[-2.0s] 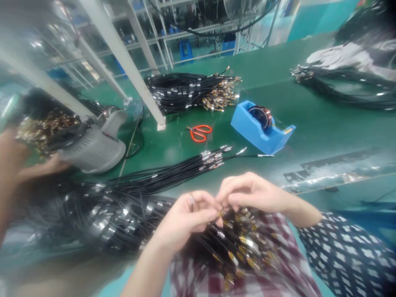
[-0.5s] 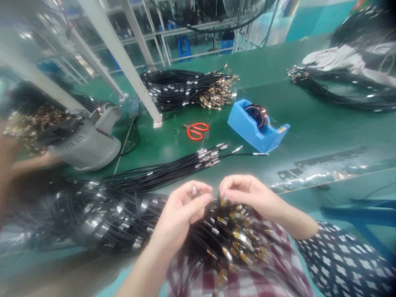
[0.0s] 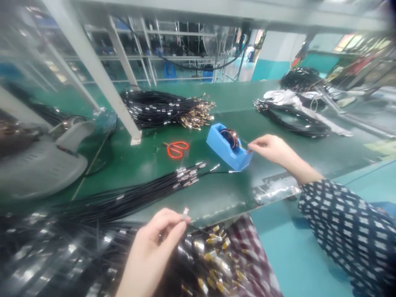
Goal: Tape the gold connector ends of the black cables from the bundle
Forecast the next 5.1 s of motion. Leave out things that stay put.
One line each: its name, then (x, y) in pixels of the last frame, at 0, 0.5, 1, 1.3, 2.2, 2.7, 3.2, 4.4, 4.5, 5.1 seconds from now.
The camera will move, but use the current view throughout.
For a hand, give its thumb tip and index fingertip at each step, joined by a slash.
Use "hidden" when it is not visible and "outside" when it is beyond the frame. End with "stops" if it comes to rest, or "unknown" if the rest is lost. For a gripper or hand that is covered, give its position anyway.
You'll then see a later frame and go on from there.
black cable with metal connector: (184, 217) (189, 225) (188, 223) (184, 218) (176, 221) (169, 218) (175, 220) (173, 219) stops
piece of amber tape: hidden hidden (251, 152) (250, 153) (187, 223) (183, 219) (178, 220) (175, 218) stops
left hand: (187, 222)/(189, 226) (190, 230)/(196, 233) (190, 229)/(192, 228) (189, 222)/(188, 223) (186, 225)/(184, 231) (181, 219)/(179, 223) (181, 225)/(182, 210) (181, 222)/(175, 227) (180, 221)/(174, 227) (177, 220)/(175, 227)
right hand: (250, 145)/(250, 150) (248, 145)/(249, 149) (250, 152)/(253, 157) (250, 153)/(253, 158) (189, 220)/(192, 230) (184, 218)/(186, 224) (180, 220)/(185, 227) (176, 215)/(179, 223) (179, 208)/(177, 217) (173, 214)/(176, 221)

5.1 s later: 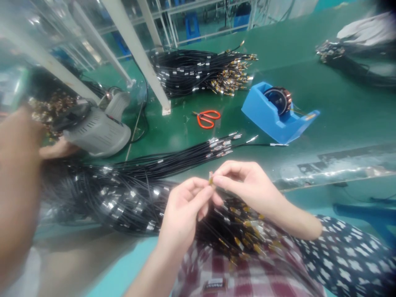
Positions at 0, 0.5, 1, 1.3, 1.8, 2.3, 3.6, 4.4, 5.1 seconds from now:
black cable with metal connector: (211, 181) (214, 191) (233, 229) hidden hidden hidden hidden hidden hidden
black cable with metal connector: hidden hidden hidden (227, 158) (210, 175) (209, 178) (212, 178) (210, 180) (208, 179)
piece of amber tape: (212, 181) (214, 190) hidden hidden hidden hidden hidden hidden hidden
piece of amber tape: hidden hidden hidden hidden hidden hidden (275, 146) (219, 174) (212, 178)
left hand: (216, 185)/(213, 190) (221, 194)/(215, 199) (234, 236)/(234, 234) (220, 189)/(225, 185) (214, 176)/(214, 184) (216, 179)/(213, 187) (218, 179)/(215, 186) (217, 179)/(214, 183) (211, 182)/(210, 172)
right hand: (212, 178)/(215, 185) (216, 186)/(220, 191) (226, 165)/(223, 167) (232, 157)/(231, 160) (279, 126)/(277, 126) (303, 112)/(302, 117) (277, 146)/(277, 153) (223, 167)/(218, 174) (212, 179)/(216, 183)

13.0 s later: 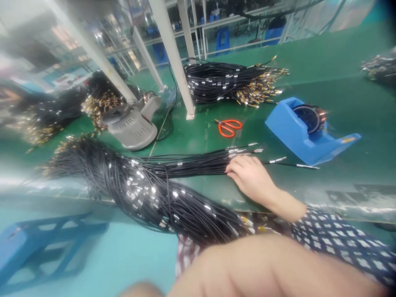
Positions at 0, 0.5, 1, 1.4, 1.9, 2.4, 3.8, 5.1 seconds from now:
small bunch of black cables: hidden hidden (226, 173) (225, 188) (255, 198) (247, 183) (260, 216) (242, 198)
right hand: (230, 171)/(228, 174) (230, 171)/(228, 172) (230, 175)/(229, 178) (236, 187)/(232, 186) (251, 186)/(250, 180) (252, 177)/(250, 185) (259, 197)/(253, 203) (260, 189)/(263, 201)

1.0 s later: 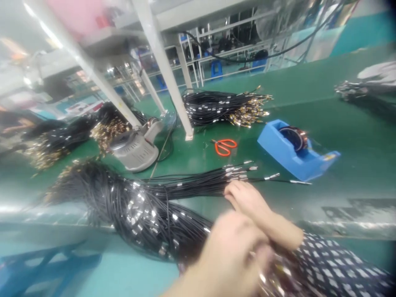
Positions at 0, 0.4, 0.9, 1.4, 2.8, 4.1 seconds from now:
small bunch of black cables: (225, 193) (224, 209) (254, 218) (241, 204) (257, 238) (238, 220)
left hand: (259, 265)/(270, 251) (218, 210)/(222, 215) (246, 222)/(254, 229) (233, 206)/(241, 210) (255, 241)/(248, 266) (261, 222)/(255, 226)
right hand: (229, 194)/(228, 198) (234, 208)/(230, 206) (250, 205)/(248, 199) (245, 198)/(243, 206) (253, 218)/(249, 224) (254, 210)/(258, 222)

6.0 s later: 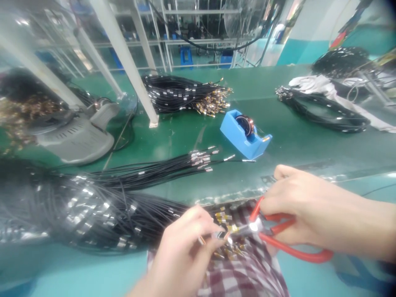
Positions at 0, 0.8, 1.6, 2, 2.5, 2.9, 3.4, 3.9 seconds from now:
red-handled scissors: (270, 230) (268, 232) (254, 214) (240, 182) (177, 136) (171, 131) stops
small bunch of black cables: (212, 236) (215, 243) (202, 213) (193, 206) (126, 182) (140, 175) stops
left hand: (217, 232)/(227, 242) (214, 236)/(229, 241) (225, 219)/(222, 222) (213, 205)/(208, 215) (158, 172)/(166, 173) (163, 164)/(170, 166) (165, 169)/(173, 169) (169, 170)/(173, 166)
right hand: (273, 218)/(295, 225) (264, 223)/(294, 228) (254, 198)/(266, 211) (232, 180)/(244, 183) (180, 141)/(177, 140) (178, 165)/(172, 162) (180, 165)/(176, 173) (176, 162)/(183, 173)

